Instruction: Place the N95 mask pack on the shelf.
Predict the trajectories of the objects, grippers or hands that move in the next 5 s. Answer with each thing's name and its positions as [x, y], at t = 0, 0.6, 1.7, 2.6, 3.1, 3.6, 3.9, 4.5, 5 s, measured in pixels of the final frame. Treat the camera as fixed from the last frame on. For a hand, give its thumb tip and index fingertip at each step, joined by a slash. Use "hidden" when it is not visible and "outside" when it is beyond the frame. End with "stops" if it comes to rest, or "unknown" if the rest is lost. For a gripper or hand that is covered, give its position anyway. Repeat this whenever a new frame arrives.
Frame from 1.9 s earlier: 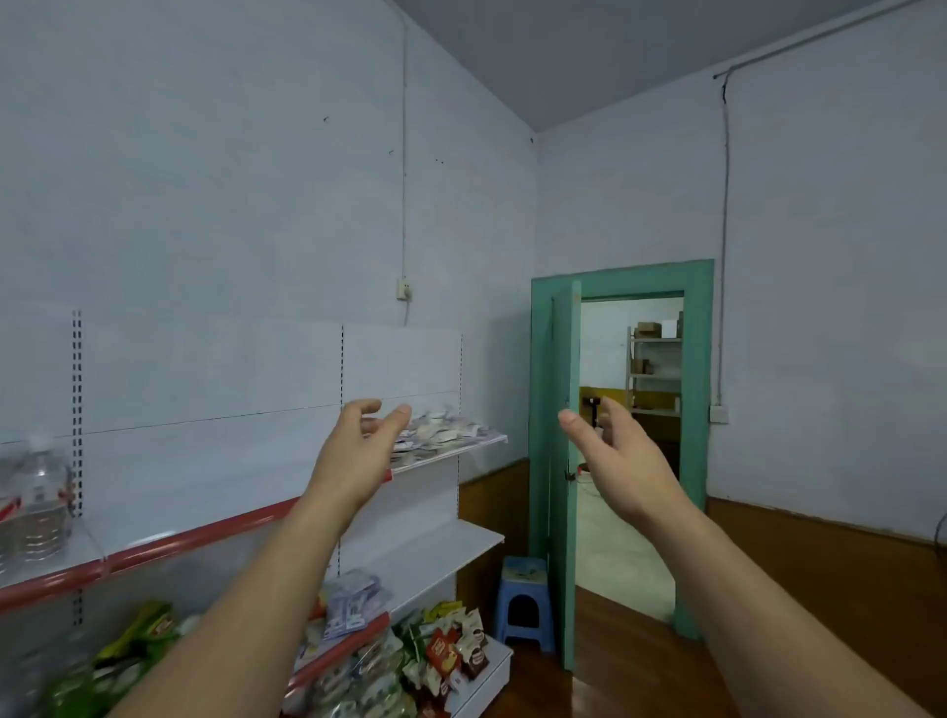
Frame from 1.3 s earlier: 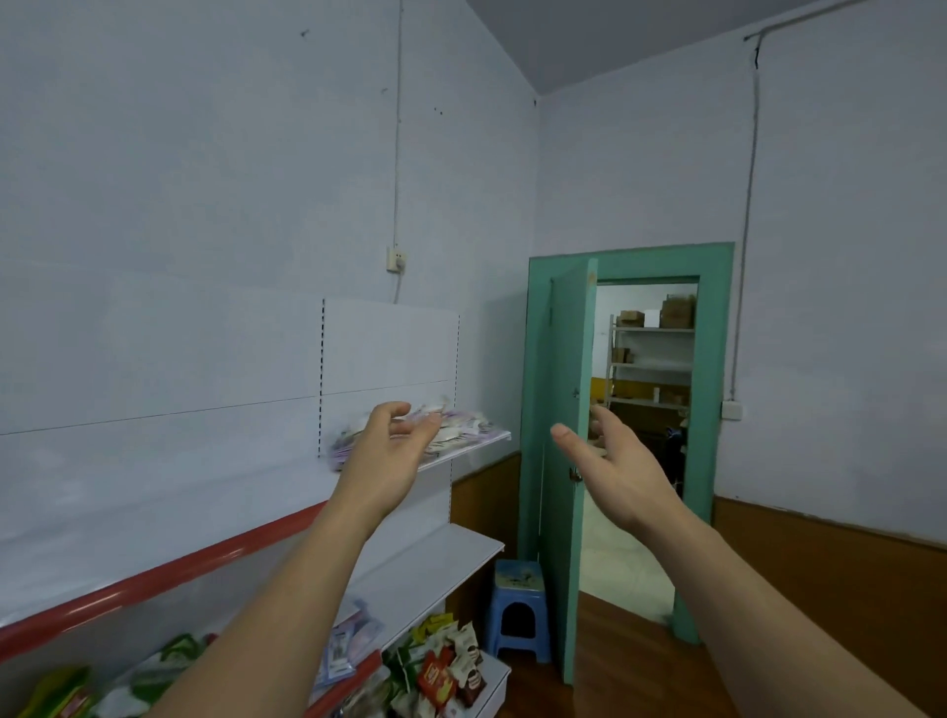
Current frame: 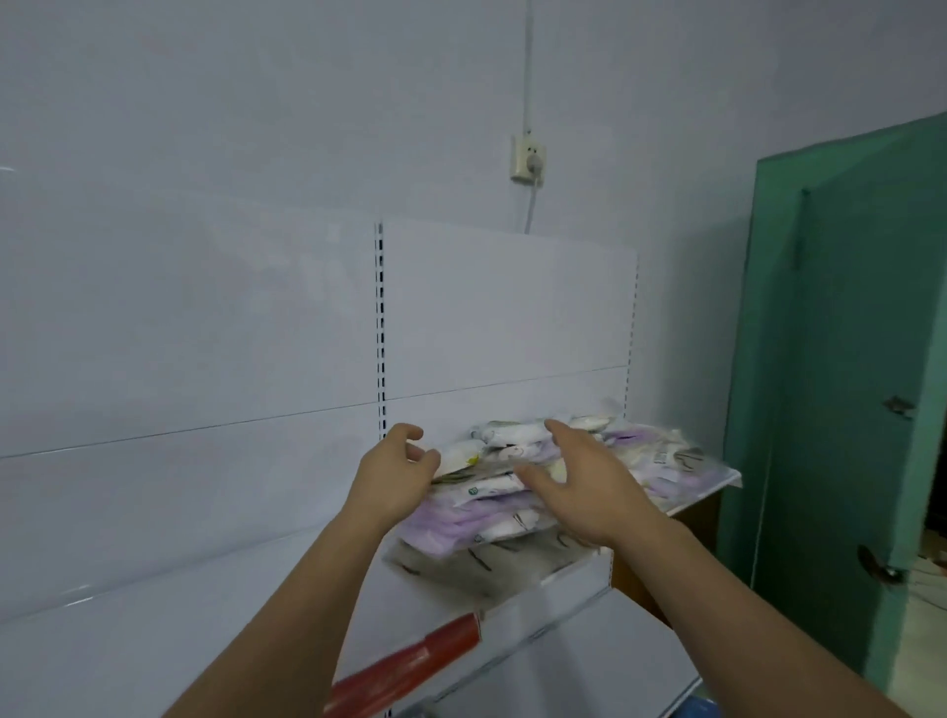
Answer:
N95 mask packs with green label: [457, 457] [459, 456] [433, 375] [457, 372] [437, 372] [431, 388] [430, 393] [446, 379] [314, 394]
left hand: [433, 448]/[422, 431] [455, 475]/[442, 450] [426, 371]/[416, 371] [417, 359]/[452, 372] [445, 369]/[418, 368] [441, 382]/[409, 381] [437, 391]/[411, 386] [432, 365]/[427, 375] [318, 402]/[287, 396]
right hand: [520, 459]/[548, 414] [484, 454]/[475, 442] [512, 408]/[501, 392] [483, 399]/[468, 385] [518, 407]/[509, 393] [530, 460]/[495, 449] [516, 413]/[520, 424] [463, 419]/[447, 393] [365, 385]/[389, 376]

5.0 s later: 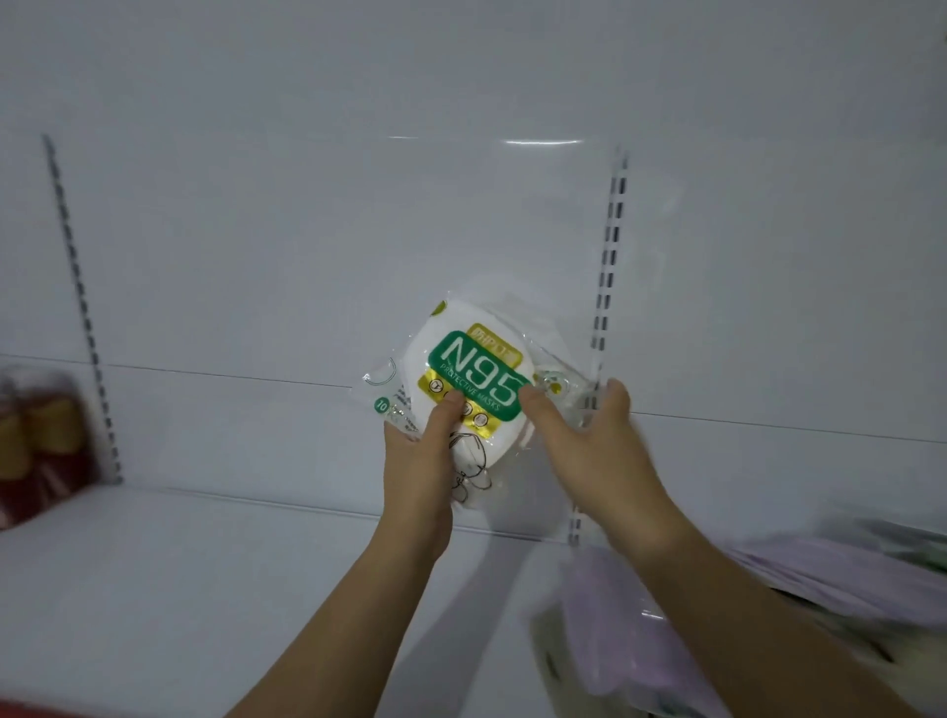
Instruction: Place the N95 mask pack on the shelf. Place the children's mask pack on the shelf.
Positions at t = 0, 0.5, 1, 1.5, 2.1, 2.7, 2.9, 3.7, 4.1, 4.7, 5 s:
N95 mask packs with green label: [471, 385] [244, 423] [122, 486] [112, 482] [104, 472] [91, 477] stops
left hand: [467, 396]/[449, 379] [158, 416]/[155, 414] [44, 474]/[31, 456] [60, 519]/[90, 451] [53, 520]/[85, 443] [195, 464]/[200, 421] [287, 467]/[290, 429] [706, 517]/[710, 500] [895, 534]/[872, 505] outside outside
right hand: [522, 389]/[584, 380] [220, 411]/[292, 413] [110, 460]/[158, 468] [65, 548]/[127, 458] [54, 524]/[113, 443] [214, 500]/[261, 443] [307, 509]/[350, 451] [822, 546]/[827, 477] outside outside outside

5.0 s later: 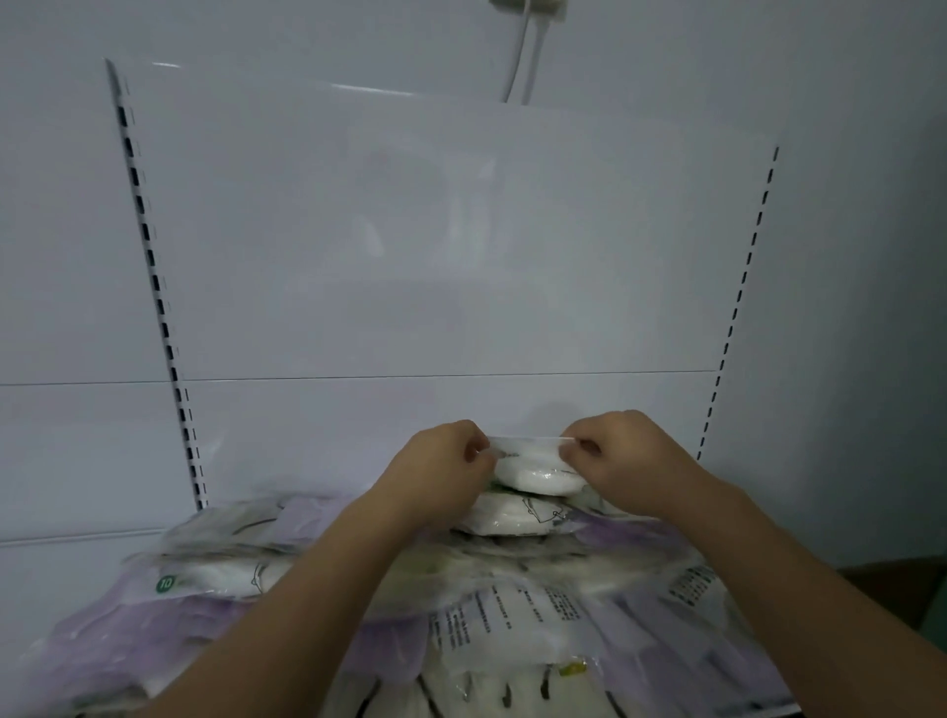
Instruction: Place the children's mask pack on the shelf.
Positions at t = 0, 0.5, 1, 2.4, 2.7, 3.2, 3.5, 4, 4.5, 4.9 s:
children's mask pack with blue pattern: [527, 444] [458, 394] [349, 423] outside outside outside outside outside outside outside
left hand: [492, 444]/[490, 453] [448, 397]/[457, 395] [369, 405]/[365, 372] outside outside outside outside outside outside [50, 511]/[88, 493]
right hand: [565, 442]/[591, 467] [512, 453]/[493, 441] [394, 410]/[381, 364] outside outside outside outside outside outside [59, 497]/[114, 441]

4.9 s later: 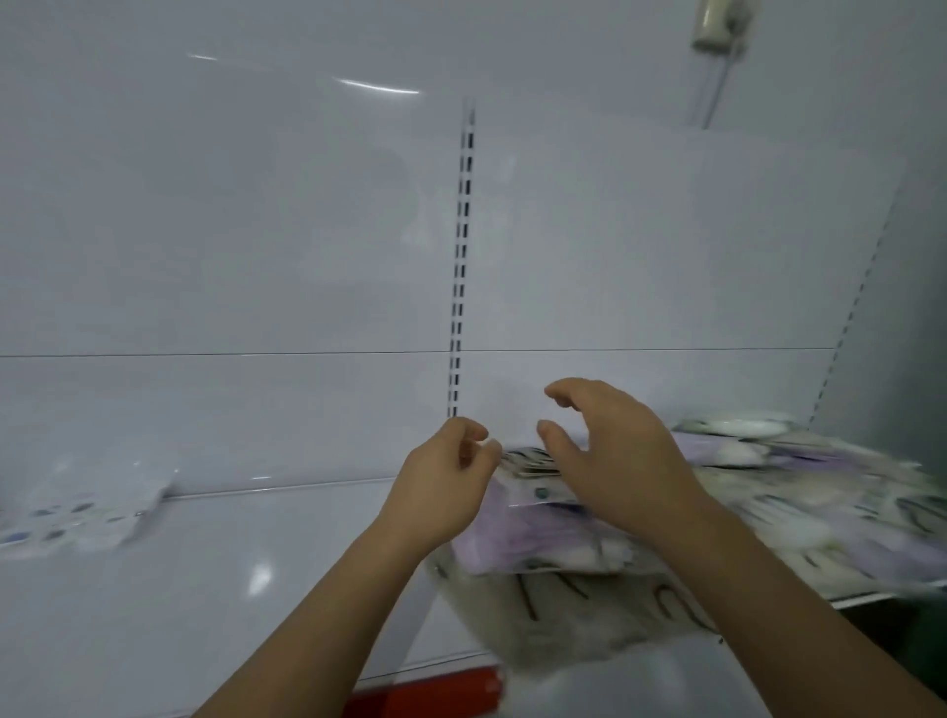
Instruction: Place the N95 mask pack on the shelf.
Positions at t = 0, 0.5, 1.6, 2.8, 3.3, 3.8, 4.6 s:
N95 mask packs with green label: [735, 428] [735, 428] [779, 404] [686, 354] [659, 362] [789, 378] [877, 382]
left hand: [492, 435]/[486, 426] [515, 452]/[492, 450] [736, 395]/[717, 418] [655, 356]/[660, 346] [641, 360]/[621, 351] [779, 361]/[760, 368] [834, 381]/[813, 381]
right hand: [543, 418]/[546, 383] [600, 488]/[581, 479] [792, 379]/[792, 403] [765, 359]/[750, 370] [893, 277]/[874, 269] [813, 429]/[810, 405] [870, 467]/[831, 446]

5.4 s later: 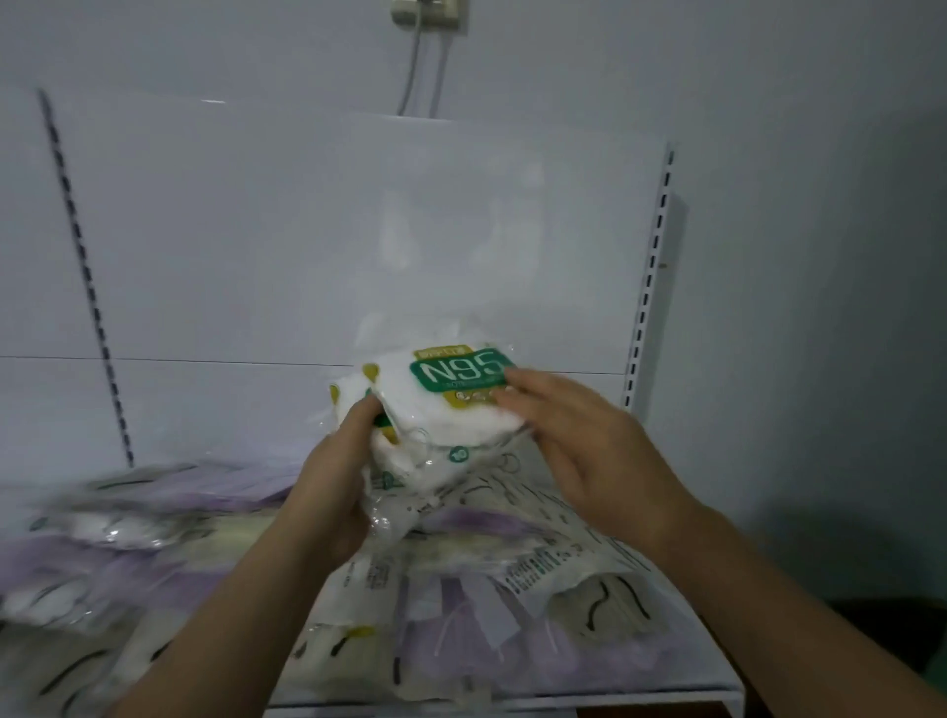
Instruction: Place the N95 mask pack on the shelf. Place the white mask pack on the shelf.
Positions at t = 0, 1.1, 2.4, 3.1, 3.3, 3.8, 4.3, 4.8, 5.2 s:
N95 mask packs with green label: [436, 415] outside outside outside outside hidden hidden hidden hidden
left hand: [384, 381]/[422, 396] outside outside outside outside outside [76, 461]/[81, 449] [315, 472]/[329, 459] [430, 471]/[455, 462]
right hand: [540, 421]/[505, 387] outside outside outside outside outside [81, 530]/[101, 500] [411, 495]/[409, 471] [582, 471]/[586, 451]

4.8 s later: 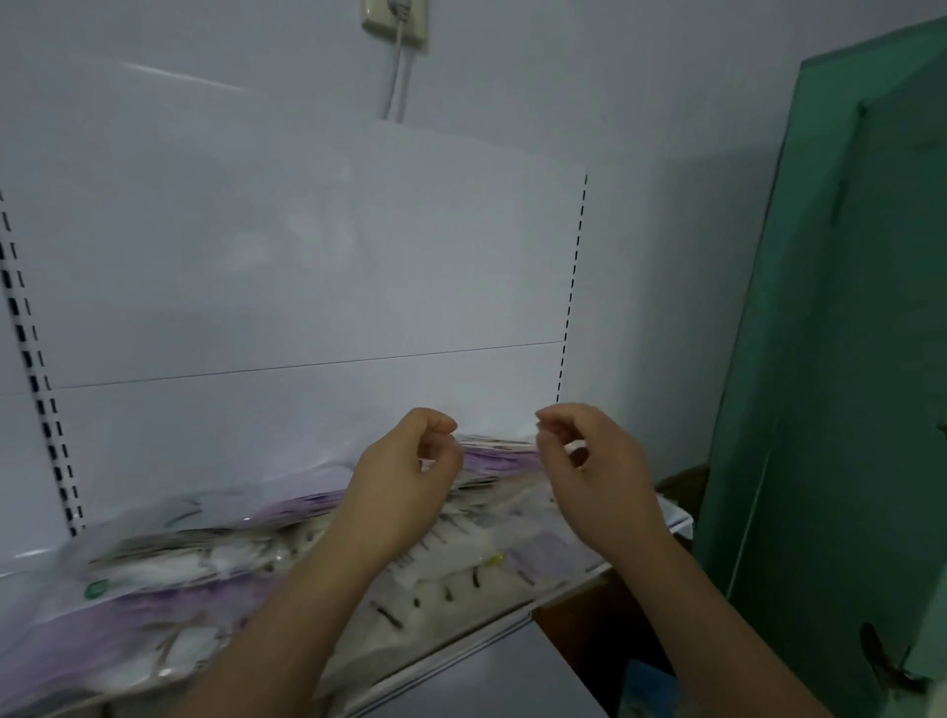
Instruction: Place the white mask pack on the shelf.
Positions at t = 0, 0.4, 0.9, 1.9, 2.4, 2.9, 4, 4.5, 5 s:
white mask pack with black ear loops: [500, 444] [500, 444] [500, 444] [489, 465] [490, 463] [517, 438] [461, 437] [467, 435] [427, 416]
left hand: [452, 437]/[455, 426] [506, 425]/[512, 417] [540, 414]/[536, 418] [513, 398]/[501, 421] [492, 397]/[489, 401] [523, 399]/[518, 390] [450, 356]/[444, 392] [454, 369]/[452, 389] [457, 377]/[446, 370]
right hand: [545, 432]/[537, 416] [597, 404]/[588, 392] [607, 424]/[589, 423] [610, 478]/[566, 444] [592, 463]/[547, 431] [577, 410]/[570, 417] [551, 419]/[544, 397] [556, 422]/[551, 408] [568, 401]/[541, 375]

